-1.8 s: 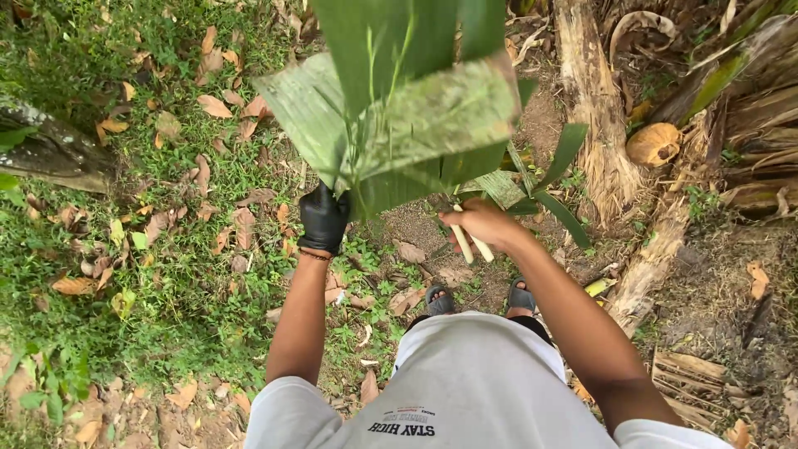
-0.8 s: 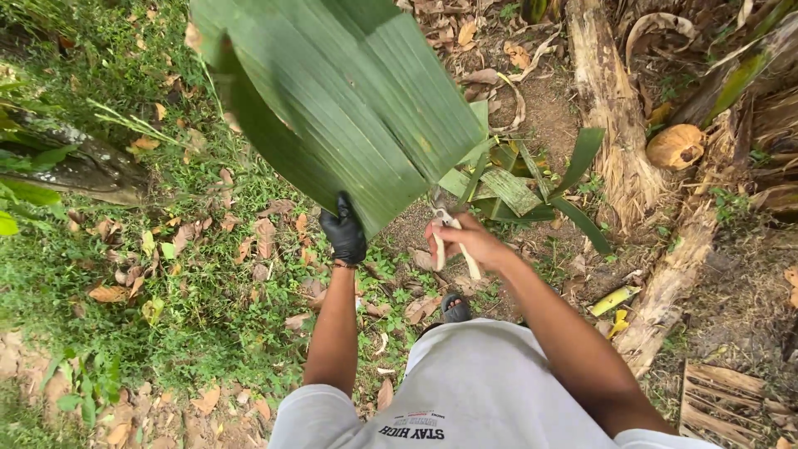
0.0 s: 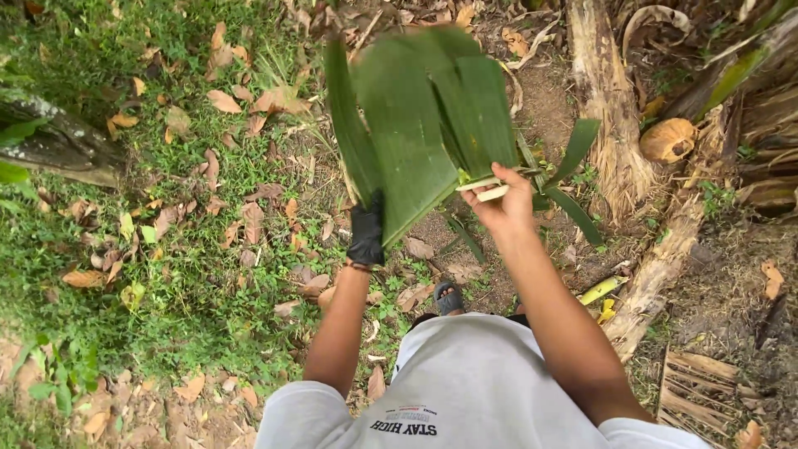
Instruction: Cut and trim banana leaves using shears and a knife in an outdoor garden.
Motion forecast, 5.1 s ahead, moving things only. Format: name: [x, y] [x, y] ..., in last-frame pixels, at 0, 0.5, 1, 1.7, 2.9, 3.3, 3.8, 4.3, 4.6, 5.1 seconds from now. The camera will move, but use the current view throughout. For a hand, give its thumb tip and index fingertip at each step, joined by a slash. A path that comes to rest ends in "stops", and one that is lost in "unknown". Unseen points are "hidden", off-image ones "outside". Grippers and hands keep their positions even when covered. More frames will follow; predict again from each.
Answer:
white-handled pruning shears: [496, 185] [513, 198] [526, 143] [563, 250] outside outside outside [744, 205] [705, 191] [712, 179]
large banana leaf section: [424, 131] [449, 148] [458, 111] [469, 153] stops
thin leafy green stem: hidden hidden [358, 116] [494, 145] outside outside outside [770, 111] [734, 83] [703, 64]
left hand: [377, 191]/[380, 190] [390, 189]/[399, 199] [365, 208]/[371, 199] [519, 192]/[521, 190] outside [778, 280]/outside [682, 238]/[697, 230] [621, 214]/[633, 208] [597, 209]/[607, 202] [581, 195]/[598, 208]
right hand: [492, 167]/[489, 168] [485, 179]/[518, 168] [518, 122]/[525, 117] [533, 264]/[553, 248] outside outside outside [708, 202]/[702, 195] [674, 188]/[660, 210] [664, 193]/[680, 159]

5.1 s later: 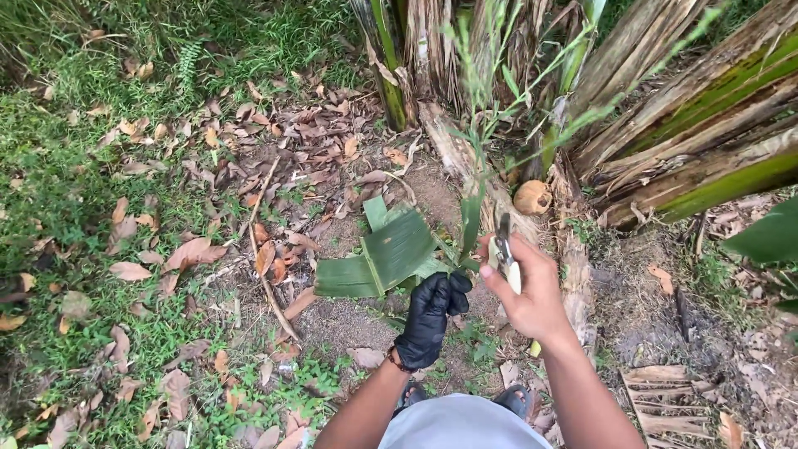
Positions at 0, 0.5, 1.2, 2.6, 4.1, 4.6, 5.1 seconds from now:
white-handled pruning shears: [505, 253] [520, 240] [598, 223] [571, 233] [534, 250] [511, 264] [525, 258]
thin leafy green stem: [481, 175] [515, 186] [511, 181] [509, 185] [498, 196] [492, 201] [487, 202]
left hand: [447, 282]/[464, 288] [449, 289]/[463, 293] [422, 293]/[433, 293] [416, 296]/[427, 296] [412, 301]/[423, 300] stops
right hand: [482, 271]/[482, 244] [497, 246]/[508, 238] [570, 229]/[575, 216] [549, 245]/[557, 239] [512, 264]/[519, 262] [493, 277]/[494, 262] [499, 265]/[503, 269]

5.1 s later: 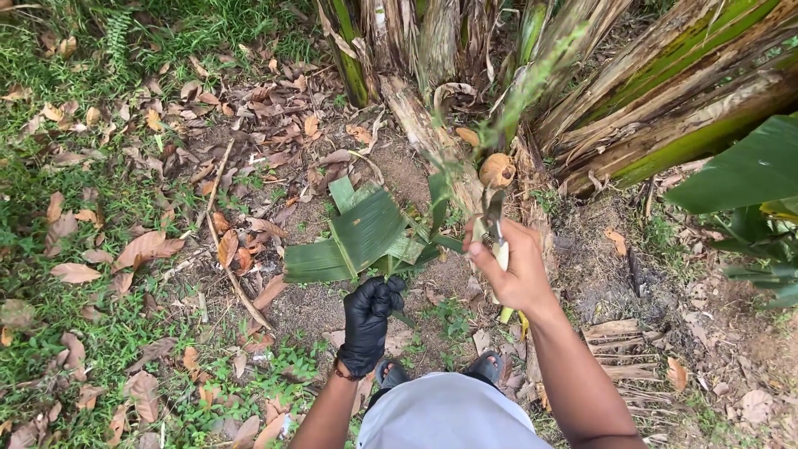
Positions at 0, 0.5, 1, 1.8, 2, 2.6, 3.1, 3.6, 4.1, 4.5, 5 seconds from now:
white-handled pruning shears: [495, 233] [486, 241] [526, 219] [539, 219] [533, 223] [536, 226] [534, 230] [527, 232] [509, 242] [504, 242] [510, 238]
thin leafy green stem: [455, 177] [438, 179] [447, 179] [462, 183] [461, 179] [462, 181] stops
left hand: [386, 288]/[397, 286] [397, 297]/[397, 280] [387, 302]/[388, 286] [386, 302]/[387, 284] [387, 300]/[387, 283] [392, 303]/[391, 287] [392, 308]/[391, 292] stops
right hand: [470, 242]/[474, 245] [465, 256]/[464, 240] [501, 228]/[504, 218] [514, 228]/[517, 231] [511, 228]/[515, 233] [510, 238]/[518, 236] [509, 241]/[515, 241] [503, 243]/[515, 248] [488, 255]/[492, 243] [484, 255]/[489, 249] [487, 247]/[500, 253]

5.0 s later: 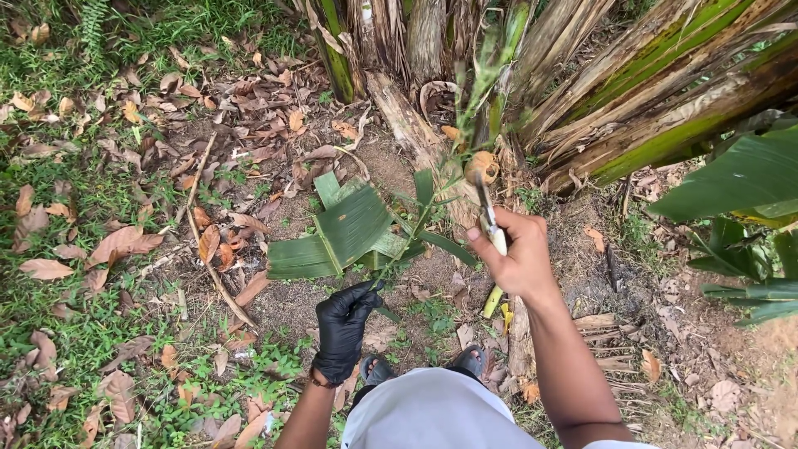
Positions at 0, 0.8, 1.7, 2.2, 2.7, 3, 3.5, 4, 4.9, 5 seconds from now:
white-handled pruning shears: [491, 223] [464, 245] [456, 244] [443, 238] [447, 234] [446, 233] [458, 247] [471, 230] [492, 208] [504, 209]
thin leafy green stem: [449, 175] [446, 179] [427, 176] [435, 186] [437, 187] [435, 188] [434, 194] [454, 192] [461, 184] [456, 179]
left hand: [373, 298]/[373, 282] [378, 304]/[380, 288] [367, 304]/[366, 287] [373, 304]/[371, 289] [374, 303]/[373, 289] [374, 306]/[371, 293] [365, 315]/[361, 302] [373, 315]/[369, 302] [382, 303]/[379, 291] [381, 302]/[378, 290]
right hand: [469, 232]/[482, 239] [449, 258]/[452, 249] [437, 252]/[439, 242] [442, 253]/[455, 222] [448, 249]/[466, 219] [448, 250]/[466, 218] [438, 253]/[458, 237] [457, 230]/[478, 213] [480, 212]/[499, 210] [478, 209]/[492, 213]

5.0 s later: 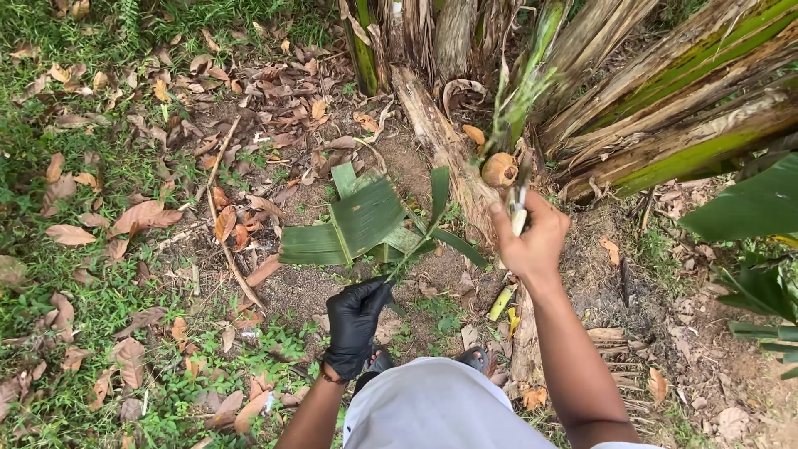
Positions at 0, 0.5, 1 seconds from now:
white-handled pruning shears: [519, 206] [496, 213] [496, 206]
left hand: [388, 290]/[386, 278] [384, 296]/[390, 287] [392, 300]/[399, 293]
right hand: [493, 205]/[507, 209] [476, 217]/[495, 201] [492, 221]/[516, 188]

